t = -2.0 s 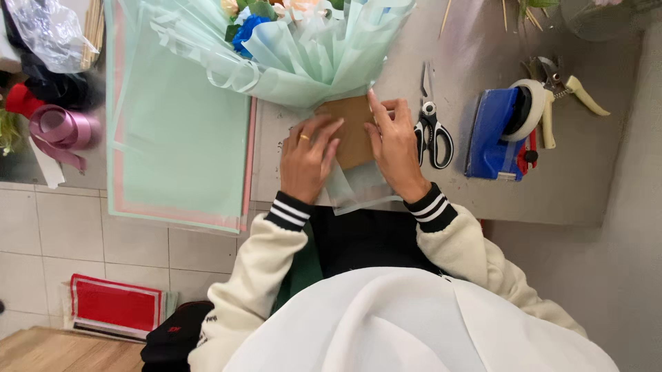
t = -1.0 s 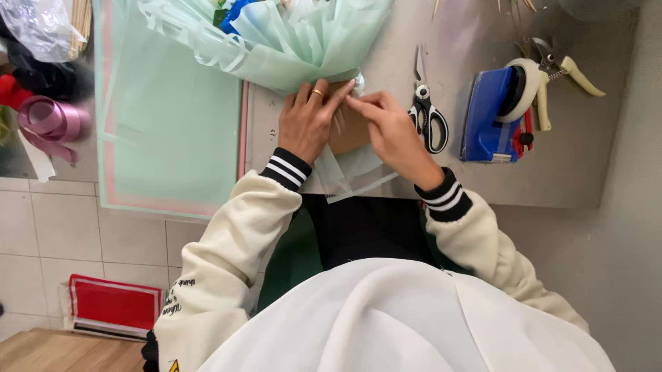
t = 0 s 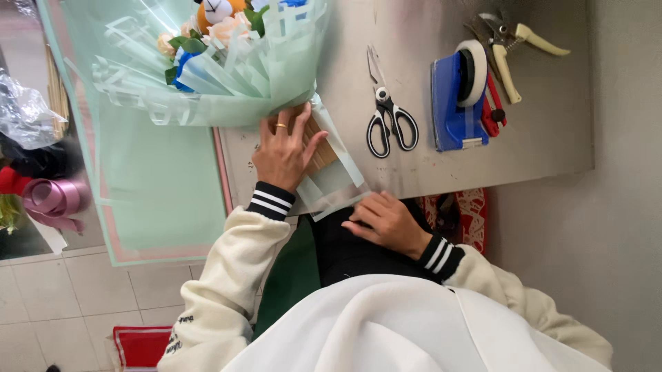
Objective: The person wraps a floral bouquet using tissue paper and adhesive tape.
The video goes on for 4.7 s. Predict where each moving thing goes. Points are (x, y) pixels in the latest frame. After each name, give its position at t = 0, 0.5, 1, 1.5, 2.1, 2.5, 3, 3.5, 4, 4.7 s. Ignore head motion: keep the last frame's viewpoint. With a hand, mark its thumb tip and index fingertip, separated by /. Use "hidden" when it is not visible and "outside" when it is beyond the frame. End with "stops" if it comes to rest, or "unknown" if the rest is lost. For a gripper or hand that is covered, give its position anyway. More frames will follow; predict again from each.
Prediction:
small piece of clear tape: hidden hidden hidden hidden hidden (457, 158) (324, 126) (294, 103) (294, 105) (299, 112)
left hand: (326, 133)/(309, 108) (322, 136)/(302, 110) (317, 135)/(302, 112) (318, 139)/(302, 112) (323, 145)/(293, 116) (321, 144)/(291, 113) stops
right hand: (343, 220)/(354, 219) (318, 124)/(313, 107) (308, 124)/(308, 101) (353, 116)/(341, 107) (463, 141)/(463, 138) (455, 160)/(461, 161) (323, 130)/(323, 124) (294, 104)/(296, 101) (296, 103)/(297, 84) (296, 120)/(301, 102)

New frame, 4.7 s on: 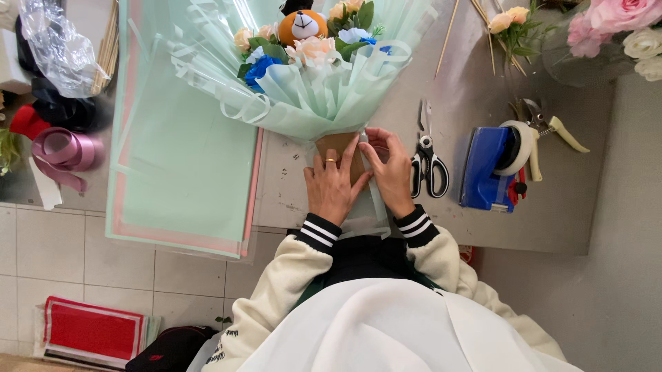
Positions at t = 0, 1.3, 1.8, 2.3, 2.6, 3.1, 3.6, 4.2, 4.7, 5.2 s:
mint-wrapped flower bouquet with teddy bear: (316, 95) (316, 95) (309, 95) (235, 77) (226, 94) (223, 108) (213, 107) (240, 100) (269, 84) (265, 95)
left hand: (372, 169)/(355, 135) (344, 169)/(335, 151) (319, 137)/(302, 139) (303, 162)/(333, 143) (290, 189)/(322, 174) (295, 223)/(306, 199) (300, 205)/(311, 187) (304, 185)/(323, 176) (290, 160)/(308, 159) (288, 160)/(320, 163)
right hand: (358, 144)/(366, 129) (374, 141)/(369, 131) (357, 160)/(367, 129) (369, 125)/(355, 118) (371, 133)/(363, 125) (333, 149)/(341, 141) (369, 137)/(382, 136) (277, 166)/(287, 163) (309, 151)/(326, 152) (318, 160)/(327, 158)

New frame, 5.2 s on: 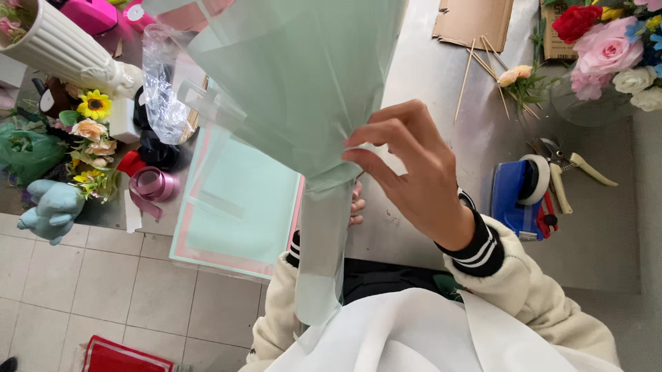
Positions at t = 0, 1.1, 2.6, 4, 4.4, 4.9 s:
mint-wrapped flower bouquet with teddy bear: (310, 122) (390, 108) (393, 99) stops
folded pale mint wrapping sheet: hidden hidden (242, 112) (363, 151) (397, 173) (423, 178)
left hand: (325, 176)/(349, 178) (393, 148)/(360, 141) (242, 210)/(213, 207) (255, 207)/(240, 195) (369, 187)/(354, 174) (385, 165)/(373, 165)
right hand: (347, 146)/(353, 141) (396, 166)/(416, 151) (300, 136)/(285, 123) (408, 152)/(406, 145) (447, 161)/(439, 162) (467, 154)/(472, 156)

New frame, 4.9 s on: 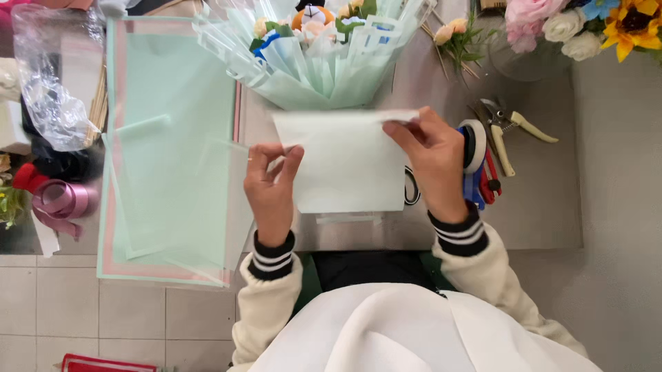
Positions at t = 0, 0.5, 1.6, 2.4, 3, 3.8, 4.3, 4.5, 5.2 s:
folded pale mint wrapping sheet: (346, 160) (363, 130) (349, 122) (356, 124) (355, 147) (353, 132) (359, 126) (363, 130) (364, 131)
left hand: (300, 150)/(290, 151) (302, 99)/(297, 88) (352, 136)/(340, 144) (352, 142)/(338, 142) (301, 123)/(293, 134) (360, 143)/(346, 143) (361, 140)/(345, 136) (359, 139)/(345, 140) (359, 152)/(318, 130)
right hand: (391, 127)/(398, 129) (398, 65)/(413, 72) (372, 131)/(366, 128) (378, 140)/(391, 138) (413, 110)/(417, 118) (366, 139)/(366, 138) (370, 135)/(369, 131) (376, 133)/(371, 136) (384, 140)/(384, 139)

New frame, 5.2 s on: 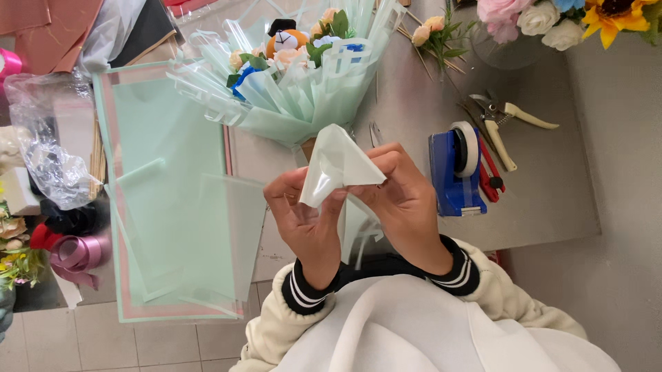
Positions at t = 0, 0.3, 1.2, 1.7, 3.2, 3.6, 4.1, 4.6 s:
folded pale mint wrapping sheet: (337, 170) (328, 175) (347, 195) (341, 207) (343, 213) (336, 192) (327, 180) (343, 187)
left hand: (338, 190)/(294, 172) (337, 184)/(293, 174) (339, 206)/(262, 178) (334, 213)/(263, 182) (336, 205)/(292, 169) (326, 198)/(288, 159) (319, 178)/(273, 140) (337, 188)/(322, 137)
right hand: (354, 182)/(356, 179) (343, 185)/(351, 185) (385, 196)/(397, 166) (365, 206)/(379, 195) (358, 184)/(354, 187) (371, 183)/(349, 168) (364, 162)/(368, 150) (382, 137)/(379, 147)

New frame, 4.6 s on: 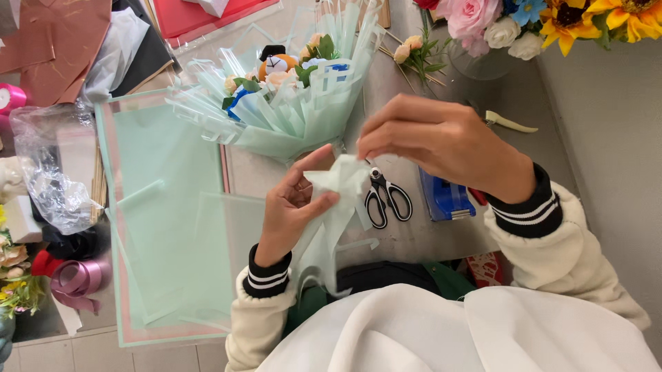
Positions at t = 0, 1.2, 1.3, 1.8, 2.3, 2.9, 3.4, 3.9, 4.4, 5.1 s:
folded pale mint wrapping sheet: (336, 194) (321, 179) (321, 179) (330, 179) (313, 179) (275, 181) (265, 176) (288, 182) (323, 186) (323, 176)
left hand: (332, 197)/(315, 150) (325, 182)/(303, 159) (325, 181)/(299, 154) (334, 181)/(319, 160) (298, 153)/(287, 140) (209, 144)/(208, 137) (211, 164)/(204, 165) (263, 162)/(230, 144) (320, 174)/(290, 143) (322, 169)/(287, 144)
right hand: (367, 144)/(365, 153) (331, 175)/(329, 175) (331, 178)/(328, 174) (331, 177)/(339, 159) (342, 166)/(335, 138) (362, 180)/(357, 189) (340, 234)/(337, 233) (369, 181)/(373, 154) (332, 168)/(334, 170) (330, 167)/(326, 151)

